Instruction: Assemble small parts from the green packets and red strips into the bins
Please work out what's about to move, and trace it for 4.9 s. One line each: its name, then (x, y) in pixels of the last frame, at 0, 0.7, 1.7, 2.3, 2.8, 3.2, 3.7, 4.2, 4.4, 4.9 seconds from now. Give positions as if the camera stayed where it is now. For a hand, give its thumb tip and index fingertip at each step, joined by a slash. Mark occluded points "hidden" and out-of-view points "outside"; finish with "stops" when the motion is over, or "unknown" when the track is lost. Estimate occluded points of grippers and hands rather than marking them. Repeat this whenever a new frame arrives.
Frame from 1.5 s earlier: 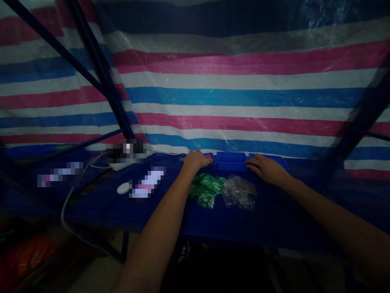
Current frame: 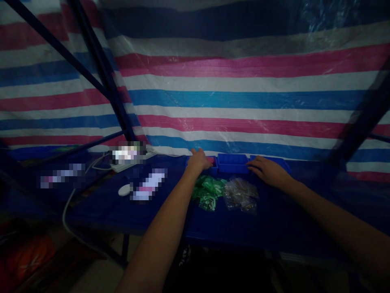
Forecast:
stack of red plastic bags: (209, 160) (209, 160) (237, 153) (248, 163) (250, 162) (256, 159) (255, 178) (258, 187) stops
left hand: (213, 167)/(202, 153) (211, 167)/(205, 156) (241, 158)/(230, 143) (247, 176)/(248, 156) (251, 176)/(247, 144) (238, 159)/(229, 137) (215, 163)/(215, 158) (219, 170)/(219, 163) (219, 170)/(222, 161) (220, 168)/(223, 163)
right hand: (251, 169)/(246, 166) (251, 168)/(246, 166) (262, 151)/(243, 153) (243, 170)/(243, 159) (244, 168)/(245, 157) (253, 164)/(255, 152) (261, 185)/(254, 175) (258, 185)/(254, 178) (257, 186)/(254, 183) (256, 169)/(249, 161)

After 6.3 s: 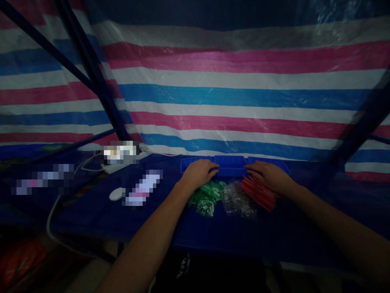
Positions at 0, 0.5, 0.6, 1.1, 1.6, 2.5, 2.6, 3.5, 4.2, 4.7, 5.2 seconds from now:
left hand: (218, 171)/(220, 166) (213, 164)/(215, 163) (214, 165)/(216, 164) (217, 173)/(219, 169) (215, 172)/(219, 170) (215, 172)/(219, 169) (215, 172)/(219, 169) (211, 161)/(212, 161) stops
right hand: (251, 172)/(244, 168) (249, 171)/(242, 165) (250, 172)/(243, 166) (253, 174)/(247, 170) (253, 174)/(246, 171) (252, 174)/(246, 171) (252, 174)/(246, 171) (230, 187)/(223, 182) (218, 181)/(211, 174) (209, 194)/(206, 184) (211, 186)/(208, 180)

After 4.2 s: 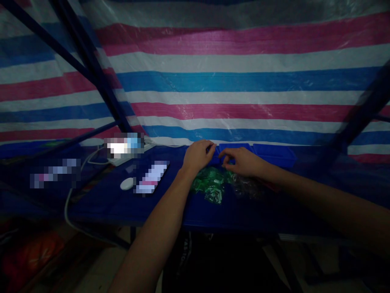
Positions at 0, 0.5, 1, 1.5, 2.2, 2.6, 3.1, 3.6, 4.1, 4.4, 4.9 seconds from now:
small green parts packet: hidden (221, 169) (219, 167) (221, 162) (233, 155) (236, 152) (234, 152) (238, 152) (238, 151) (238, 150) (237, 147)
small green parts packet: hidden hidden hidden (225, 174) (230, 173) (231, 173) (244, 186) stops
left hand: (216, 146)/(215, 148) (216, 147)/(217, 149) (216, 146)/(216, 149) (220, 142)/(222, 147) (237, 156)/(237, 144) (237, 154)/(235, 143) (239, 152)/(241, 150) (238, 157)/(234, 135) (237, 153)/(237, 143) (237, 150)/(240, 148) (240, 155)/(232, 135)
right hand: (225, 165)/(218, 160) (217, 178)/(213, 170) (218, 171)/(215, 165) (228, 158)/(224, 153) (239, 158)/(240, 152) (240, 157)/(243, 150) (241, 161)/(239, 154) (242, 155)/(241, 145) (243, 154)/(243, 147) (242, 160)/(239, 156) (242, 155)/(244, 138)

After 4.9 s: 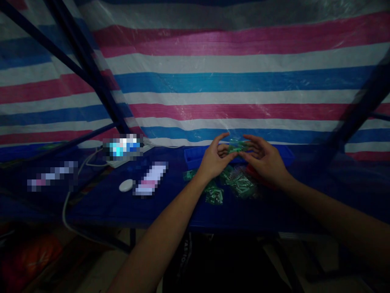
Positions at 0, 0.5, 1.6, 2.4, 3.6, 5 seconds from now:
small green parts packet: (236, 147) (240, 149) (234, 144) (238, 148) (216, 140) (225, 154)
left hand: (239, 155)/(230, 135) (235, 147)/(238, 141) (234, 150)/(236, 147) (241, 159)/(239, 145) (213, 144)/(218, 141) (230, 158)/(227, 154)
right hand: (241, 155)/(243, 138) (244, 152)/(245, 147) (245, 150)/(245, 143) (241, 155)/(241, 148) (245, 152)/(244, 140) (259, 162)/(259, 160)

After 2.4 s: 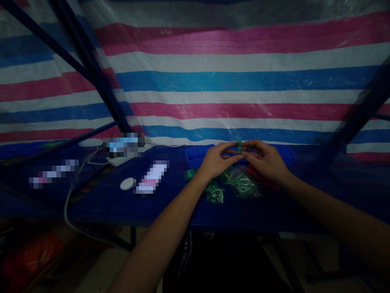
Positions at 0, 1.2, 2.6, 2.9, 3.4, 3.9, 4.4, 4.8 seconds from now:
small green parts packet: (239, 147) (218, 139) (226, 153) hidden hidden hidden hidden hidden
single pink-red plastic bag: hidden hidden hidden hidden hidden hidden (268, 164) (252, 147)
left hand: (242, 158)/(240, 144) (214, 143)/(219, 140) (231, 157)/(228, 153) (231, 157)/(232, 147) (236, 155)/(237, 147) (239, 158)/(241, 152) (239, 158)/(240, 151) (249, 159)/(242, 141)
right hand: (243, 154)/(242, 147) (246, 151)/(245, 139) (260, 161)/(260, 160) (265, 164)/(262, 163) (263, 158)/(258, 156) (262, 168)/(257, 166) (267, 163)/(258, 158) (263, 141)/(260, 130)

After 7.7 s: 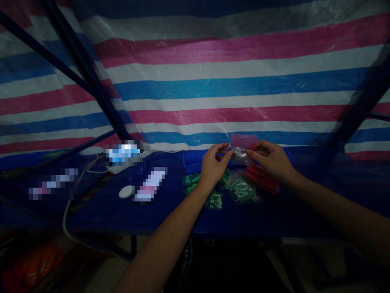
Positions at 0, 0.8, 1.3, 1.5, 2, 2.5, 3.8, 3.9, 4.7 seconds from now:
single pink-red plastic bag: (243, 149) (241, 153) (221, 141) (201, 144) (203, 156) stops
small green parts packet: (242, 190) (242, 190) (242, 190) (242, 190) (242, 190) (242, 190) (245, 161) (243, 162) (241, 157)
left hand: (233, 151)/(232, 147) (236, 159)/(238, 157) (214, 144)/(204, 137) (194, 145)/(186, 134) (198, 156)/(196, 155) (205, 154)/(199, 160) (241, 169)/(242, 159) (241, 168)/(242, 164) (238, 162)/(235, 162)
right hand: (247, 152)/(250, 150) (248, 152)/(252, 138) (251, 147)/(250, 147) (251, 148)/(250, 149) (248, 151)/(247, 151) (242, 162)/(240, 161) (242, 162)/(243, 156) stops

